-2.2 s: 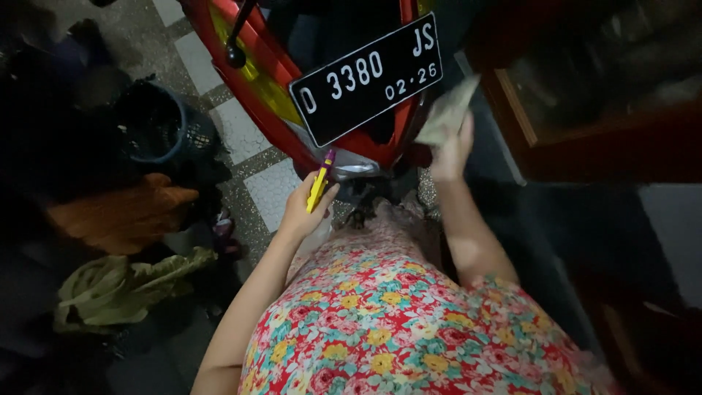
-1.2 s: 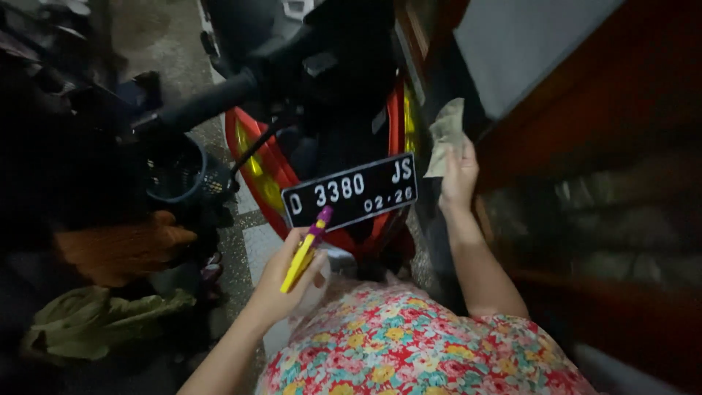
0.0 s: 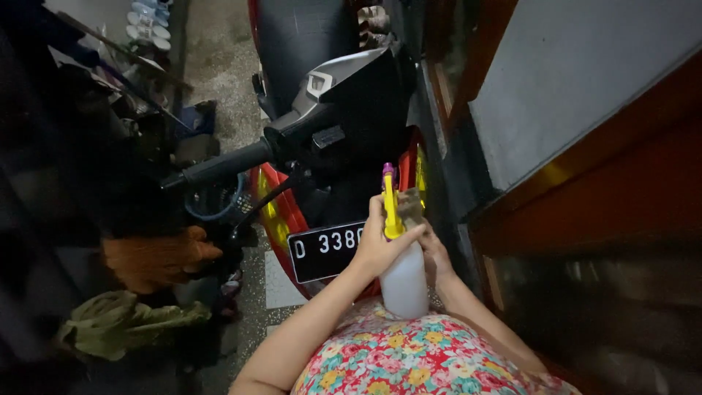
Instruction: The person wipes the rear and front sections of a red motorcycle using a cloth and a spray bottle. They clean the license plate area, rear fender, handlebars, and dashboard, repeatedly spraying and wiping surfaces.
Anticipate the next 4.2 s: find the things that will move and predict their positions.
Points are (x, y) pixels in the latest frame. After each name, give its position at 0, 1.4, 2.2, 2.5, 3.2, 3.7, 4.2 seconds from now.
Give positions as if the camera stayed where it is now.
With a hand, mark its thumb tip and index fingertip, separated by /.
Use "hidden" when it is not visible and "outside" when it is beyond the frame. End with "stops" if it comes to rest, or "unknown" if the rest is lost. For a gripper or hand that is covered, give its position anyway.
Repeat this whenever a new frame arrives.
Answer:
white spray bottle with yellow and purple trigger: (400, 256) (363, 254) (349, 263) (349, 260) (344, 258) (347, 266) (347, 260)
folded pale cloth: (410, 207) (356, 106) (371, 77) (393, 51) (407, 116) stops
left hand: (429, 230)/(400, 199) (378, 239)/(356, 203) (344, 236)/(336, 216) (349, 233)/(339, 211) (339, 230)/(335, 213) (338, 239)/(328, 219) (340, 233)/(332, 212)
right hand: (416, 229)/(414, 212) (367, 126)/(354, 110) (384, 102)/(373, 74) (398, 67)/(396, 47) (399, 142)/(407, 119) (402, 116)/(415, 115) (396, 124)/(401, 119)

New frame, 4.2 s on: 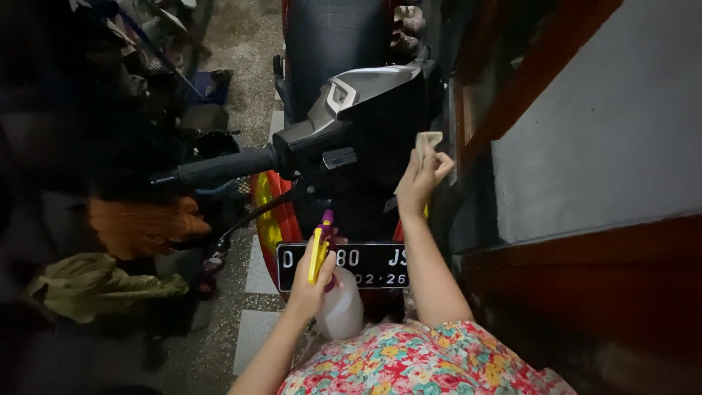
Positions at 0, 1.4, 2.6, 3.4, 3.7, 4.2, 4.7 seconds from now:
white spray bottle with yellow and purple trigger: (333, 284) (323, 287) (297, 294) (299, 291) (301, 295) (300, 292) (308, 288)
folded pale cloth: (426, 150) (341, 187) (281, 132) (278, 145) (271, 129) (263, 142) (310, 202)
left hand: (332, 255)/(328, 230) (328, 257)/(319, 232) (296, 259)/(295, 235) (299, 258)/(301, 236) (309, 263)/(309, 240) (297, 258)/(298, 235) (306, 254)/(305, 230)
right hand: (413, 151)/(418, 146) (353, 197)/(336, 191) (304, 141)/(286, 136) (301, 156)/(279, 150) (285, 131)/(284, 132) (279, 154)/(267, 143) (321, 217)/(307, 210)

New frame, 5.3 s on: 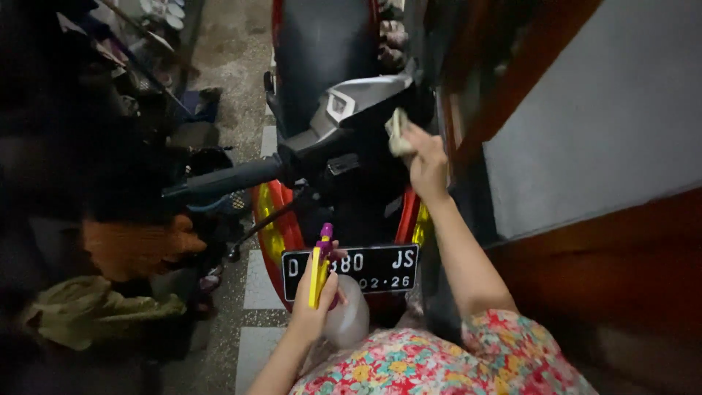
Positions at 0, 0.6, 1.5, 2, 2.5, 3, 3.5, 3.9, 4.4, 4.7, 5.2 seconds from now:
white spray bottle with yellow and purple trigger: (337, 296) (349, 274) (348, 257) (357, 259) (354, 262) (331, 278) (332, 296) (329, 314) (319, 334) (324, 336) (288, 326)
folded pale cloth: (399, 132) (389, 120) (428, 94) (435, 103) (433, 165) (426, 174) (418, 219) (426, 213) (424, 235) (427, 187) (423, 256)
left hand: (335, 276)/(334, 246) (347, 248)/(343, 222) (350, 230)/(345, 217) (365, 230)/(353, 208) (362, 241)/(348, 217) (332, 258)/(329, 231) (334, 279)/(334, 253) (334, 295)/(336, 270) (320, 315)/(322, 288) (330, 316)/(328, 288) (293, 310)/(294, 282)
right hand: (414, 150)/(404, 134) (407, 127)/(387, 117) (433, 119)/(428, 94) (437, 122)/(440, 102) (441, 167)/(435, 143) (428, 191)/(425, 170) (429, 228)/(409, 226) (440, 219)/(422, 219) (445, 237)/(423, 234) (434, 203)/(429, 188) (416, 278)/(418, 262)

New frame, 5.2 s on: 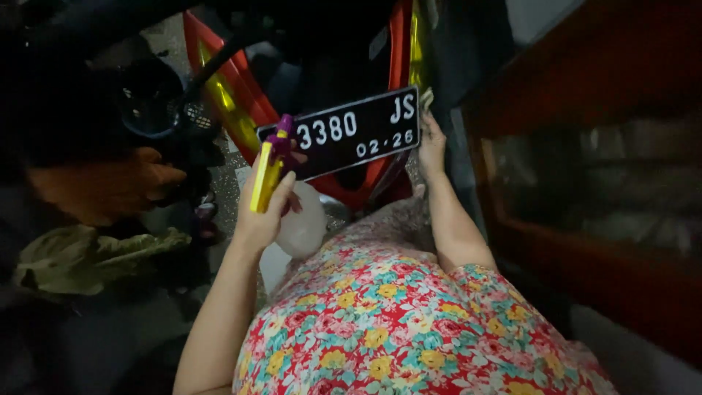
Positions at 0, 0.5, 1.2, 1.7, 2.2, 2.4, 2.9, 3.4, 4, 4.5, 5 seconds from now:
white spray bottle with yellow and purple trigger: (288, 197) (240, 245) (250, 229) (234, 212) (174, 217) (168, 218) (154, 213) (155, 211) (165, 210) (132, 209) (134, 163)
folded pale cloth: (426, 103) (368, 220) (355, 204) (377, 171) (339, 221) (357, 213) (311, 192) (363, 249) (285, 185) (193, 50) (210, 95)
left hand: (288, 178)/(280, 147) (240, 222)/(241, 193) (266, 210)/(269, 193) (255, 201)/(259, 190) (197, 211)/(208, 199) (189, 209)/(201, 198) (174, 203)/(183, 196) (166, 194)/(176, 189) (178, 193)/(186, 181) (142, 190)/(154, 182) (150, 150)/(158, 140)
right hand: (421, 132)/(420, 111) (374, 215)/(386, 205) (368, 217)/(360, 204) (364, 183)/(375, 164) (333, 223)/(345, 215) (352, 214)/(368, 209) (296, 197)/(301, 183) (353, 246)/(368, 243) (271, 188)/(279, 180) (210, 79)/(172, 50) (212, 122)/(203, 97)

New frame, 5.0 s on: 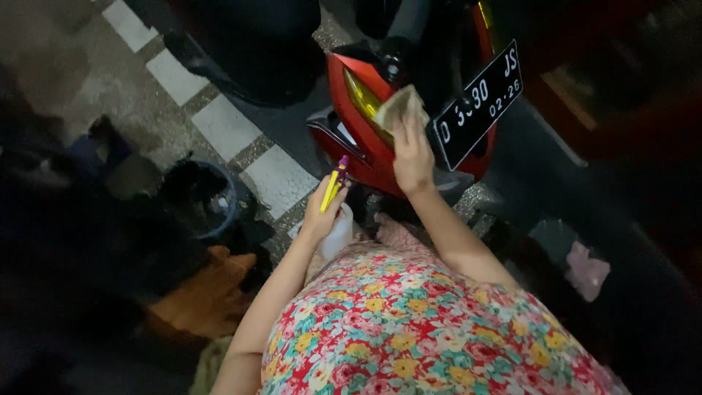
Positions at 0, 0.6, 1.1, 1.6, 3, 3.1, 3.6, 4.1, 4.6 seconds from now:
white spray bottle with yellow and purple trigger: (333, 212) (271, 177) (258, 176) (252, 178) (304, 251) (302, 256) (302, 235) (302, 226) (292, 244)
folded pale cloth: (400, 111) (462, 198) (417, 155) (343, 38) (317, 164) (326, 165) (403, 216) (378, 187) (300, 138)
left hand: (346, 191)/(344, 181) (291, 159)/(294, 145) (273, 159)/(279, 151) (268, 157)/(274, 155) (306, 223)/(305, 218) (305, 230)/(301, 225) (323, 226)/(319, 213) (323, 223)/(322, 204) (301, 244)/(299, 228)
right hand: (404, 135)/(394, 115) (451, 199)/(474, 199) (396, 161)/(422, 154) (353, 76)/(340, 44) (322, 178)/(319, 174) (336, 179)/(334, 177) (418, 234)/(401, 225) (390, 205)/(373, 189) (311, 149)/(297, 139)

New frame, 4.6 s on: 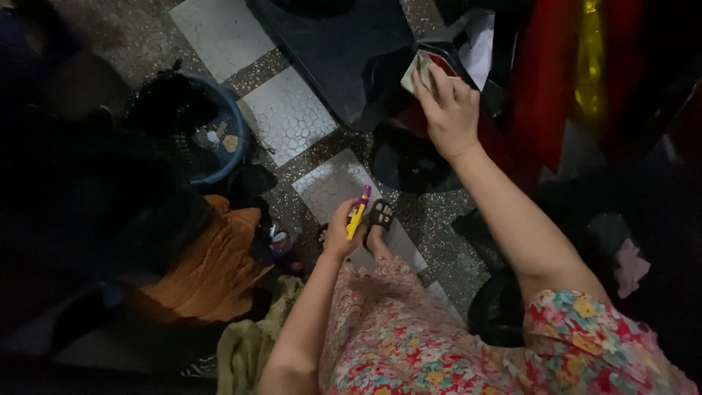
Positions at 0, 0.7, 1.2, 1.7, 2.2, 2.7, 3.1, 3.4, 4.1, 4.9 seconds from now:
white spray bottle with yellow and purple trigger: (351, 222) (337, 231) (346, 231) (360, 226) (354, 224) (360, 217) (371, 220) (374, 230) (376, 222) (363, 228)
folded pale cloth: (420, 74) (386, 115) (427, 136) (471, 130) (391, 119) (435, 138) (463, 160) (415, 62) (446, 136) (407, 123)
left hand: (365, 223)/(361, 200) (349, 230)/(346, 213) (360, 228)/(358, 213) (380, 224)/(376, 202) (371, 223)/(370, 203) (379, 218)/(374, 196) (391, 220)/(391, 199) (396, 229)/(393, 208) (398, 221)/(394, 198) (381, 224)/(378, 206)
right hand: (430, 94)/(419, 74) (390, 135)/(393, 132) (413, 154)/(416, 152) (475, 141)/(469, 133) (394, 137)/(396, 132) (424, 156)/(427, 155) (463, 164)/(459, 162) (419, 82)/(414, 68) (448, 155)/(443, 146) (395, 138)/(394, 133)

